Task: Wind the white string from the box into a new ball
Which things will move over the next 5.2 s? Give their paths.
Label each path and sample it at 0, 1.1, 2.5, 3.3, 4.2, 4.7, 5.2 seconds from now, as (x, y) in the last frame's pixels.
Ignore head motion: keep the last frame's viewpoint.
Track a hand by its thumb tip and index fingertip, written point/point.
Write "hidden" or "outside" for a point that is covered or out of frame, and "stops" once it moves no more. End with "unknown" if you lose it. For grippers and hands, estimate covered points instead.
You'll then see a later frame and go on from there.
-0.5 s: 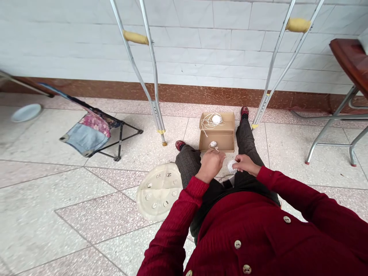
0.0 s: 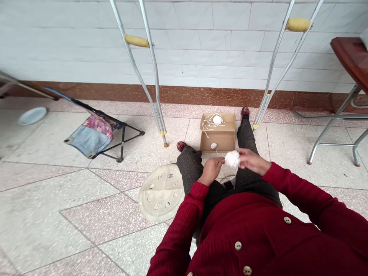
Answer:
large white string ball: (232, 159) (228, 170) (230, 149) (228, 169) (229, 169) (229, 141) (228, 164)
small white string ball: (213, 146) (223, 146) (224, 147) (223, 147) (222, 148) (218, 144) (219, 145)
left hand: (224, 160)/(225, 165) (222, 153)/(223, 155) (227, 159)/(227, 164) (223, 154)/(225, 155) (220, 155)/(221, 158) (227, 165)/(227, 171) (224, 156)/(224, 161)
right hand: (236, 160)/(234, 157) (230, 173)/(226, 165) (231, 152)/(232, 147) (230, 172)/(226, 162) (232, 169)/(231, 166) (230, 144)/(232, 143) (229, 166)/(232, 164)

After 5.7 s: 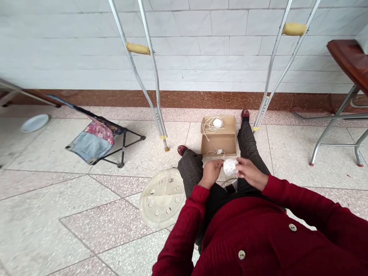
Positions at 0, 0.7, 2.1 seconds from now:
large white string ball: (229, 166) (228, 161) (243, 161)
left hand: (224, 163)/(225, 168) (224, 165)/(227, 169) (234, 177)/(233, 186)
right hand: (233, 168)/(234, 165) (231, 164)/(230, 158) (244, 161)/(243, 157)

